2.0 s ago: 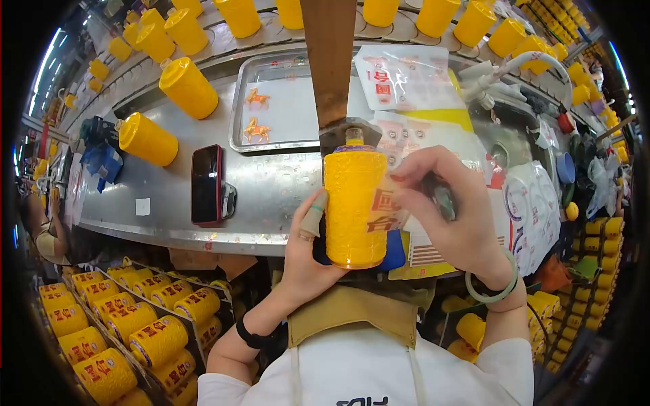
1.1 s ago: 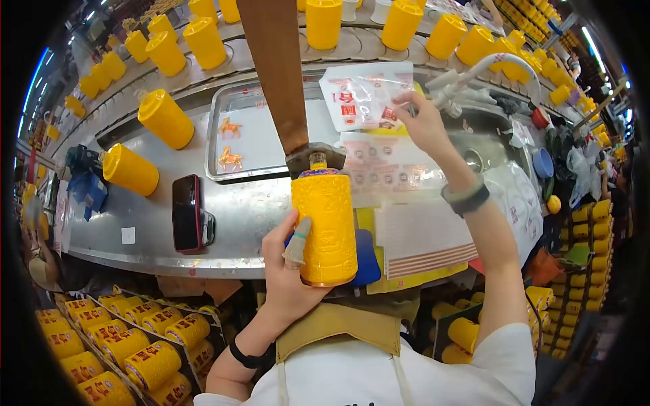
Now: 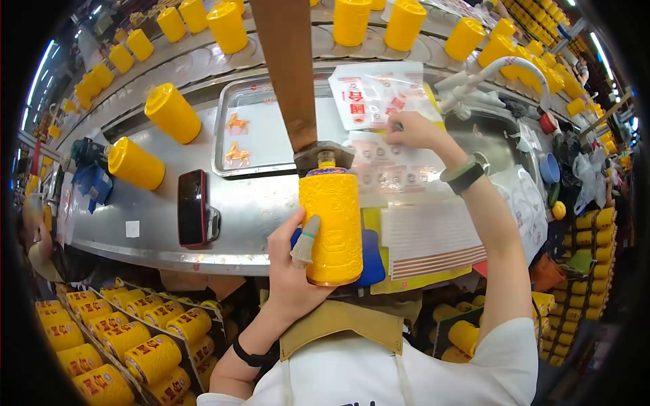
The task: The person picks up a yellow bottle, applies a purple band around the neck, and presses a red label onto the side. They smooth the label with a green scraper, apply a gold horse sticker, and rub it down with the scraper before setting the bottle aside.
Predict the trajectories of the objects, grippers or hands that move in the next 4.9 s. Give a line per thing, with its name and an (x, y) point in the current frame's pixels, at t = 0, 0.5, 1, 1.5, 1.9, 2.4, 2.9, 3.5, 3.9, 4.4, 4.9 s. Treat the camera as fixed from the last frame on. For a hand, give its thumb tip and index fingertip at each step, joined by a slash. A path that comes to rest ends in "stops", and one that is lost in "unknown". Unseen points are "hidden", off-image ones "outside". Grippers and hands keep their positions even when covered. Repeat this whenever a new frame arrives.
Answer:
gold horse decal: (238, 154) (238, 154) (238, 154) (238, 154) (236, 152) (311, 203) (324, 214) stops
green scraper: (396, 127) (410, 176) (390, 245) (420, 138) (413, 200) (403, 241) (374, 216) stops
small round emblem decal: (395, 149) (380, 178) (344, 236) (403, 141) hidden hidden hidden hidden hidden hidden hidden
left hand: (349, 271)/(314, 217) (343, 268)/(302, 212) (343, 273)/(304, 214) (331, 278)/(287, 208) (259, 177)/(249, 163) (322, 227)/(327, 205) (310, 214)/(296, 181) (317, 219)/(306, 184) (317, 219)/(303, 183) (320, 239)/(301, 194) (327, 243)/(303, 194)
right hand: (390, 140)/(394, 134) (391, 173)/(392, 163) (362, 233)/(366, 218) (410, 137)/(412, 132) (390, 198)/(396, 171) (374, 235)/(377, 217) (341, 214)/(352, 177) (345, 217)/(358, 176) (346, 218)/(358, 176) (350, 216)/(358, 177) (343, 219)/(357, 176)

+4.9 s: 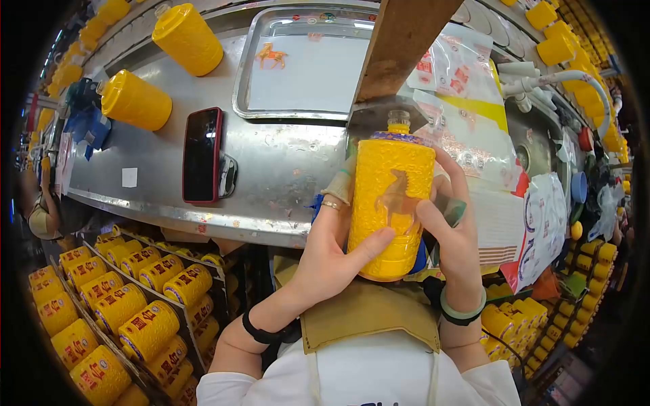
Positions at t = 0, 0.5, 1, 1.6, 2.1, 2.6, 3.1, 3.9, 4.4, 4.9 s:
gold horse decal: (399, 201) (402, 200) (401, 201) (402, 200) (401, 200) (408, 203) (414, 206) (426, 207) (422, 205) (421, 203)
green scraper: (451, 212) (452, 211) (451, 211) (452, 211) (453, 211) (430, 171) (472, 152) (460, 184) (446, 200) (444, 200)
right hand: (414, 204)/(432, 151) (416, 203)/(433, 151) (414, 204)/(432, 151) (412, 206)/(431, 152) (412, 205)/(431, 151) (448, 187)/(435, 149) (474, 156)/(472, 129) (434, 180)/(431, 148) (412, 197)/(426, 152) (409, 197)/(427, 151)

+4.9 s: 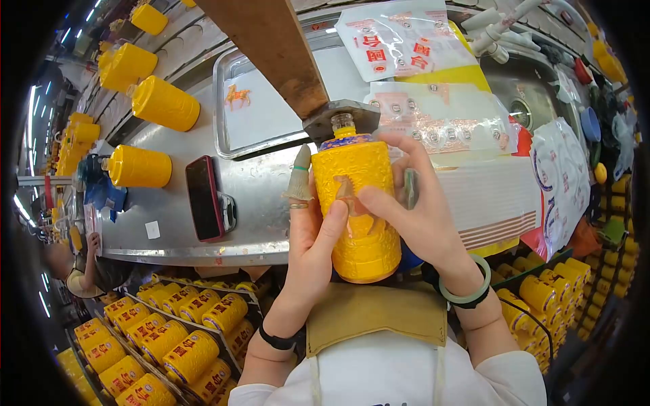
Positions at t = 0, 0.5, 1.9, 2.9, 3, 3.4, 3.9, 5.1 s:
gold horse decal: (355, 204) (355, 204) (364, 206) (369, 200) (370, 201) (359, 202) (351, 204) (373, 196)
green scraper: (409, 189) (412, 191) (409, 188) (364, 155) (357, 151) (360, 148) (426, 160) (393, 222)
left hand: (340, 203)/(308, 153) (356, 201)/(313, 142) (386, 255)/(351, 193) (384, 264)/(317, 193) (383, 266)/(314, 193) (376, 265)/(312, 191) (377, 274)/(313, 190) (366, 260)/(324, 204)
right hand: (364, 197)/(382, 144) (371, 203)/(382, 145) (420, 179)/(416, 159) (370, 242)/(354, 234) (376, 169)/(361, 151) (373, 186)/(366, 166) (424, 156)/(425, 132) (410, 211)/(400, 185)

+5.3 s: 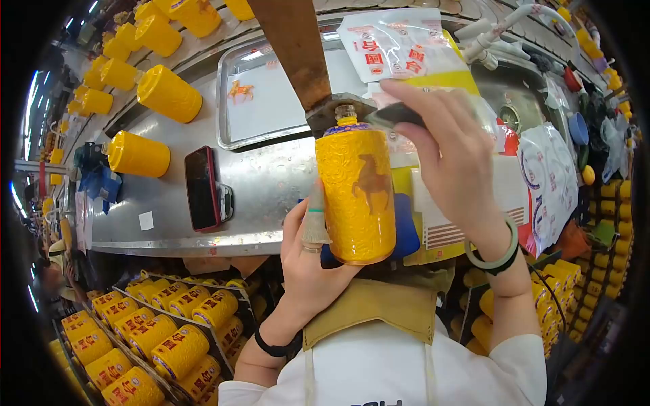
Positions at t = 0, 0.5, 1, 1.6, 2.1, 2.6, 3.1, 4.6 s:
gold horse decal: (373, 183) (359, 188) (352, 189) (355, 188) (351, 190) (351, 191) (352, 187) (352, 185)
green scraper: (396, 116) (362, 241) (427, 211) (474, 187) (470, 186) (464, 186) (455, 185) (388, 246)
small gold text decal: hidden hidden hidden hidden hidden hidden (399, 175) (358, 240)
white printed plastic bag: (548, 184) (548, 184) (548, 184) (548, 184) (539, 186) (529, 188) (545, 185) (545, 185)
left hand: (371, 249)/(324, 185) (364, 248)/(314, 182) (372, 248)/(328, 177) (384, 245)/(349, 175) (382, 242)/(338, 167) (383, 238)/(335, 162) (372, 268)/(314, 183) (369, 251)/(317, 182)
right hand: (409, 135)/(389, 101) (377, 248)/(362, 247) (388, 240)/(378, 226) (466, 179)/(468, 168) (540, 102)/(542, 99) (527, 103)/(532, 106) (428, 181)/(422, 173) (385, 238)/(374, 230)

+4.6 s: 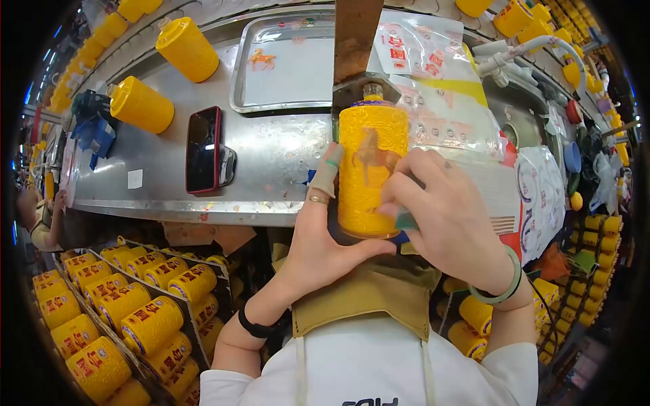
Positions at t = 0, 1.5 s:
green scraper: (406, 219) (428, 204)
left hand: (381, 227)/(342, 149) (367, 205)/(339, 146)
right hand: (402, 212)/(397, 200) (388, 203)/(406, 197)

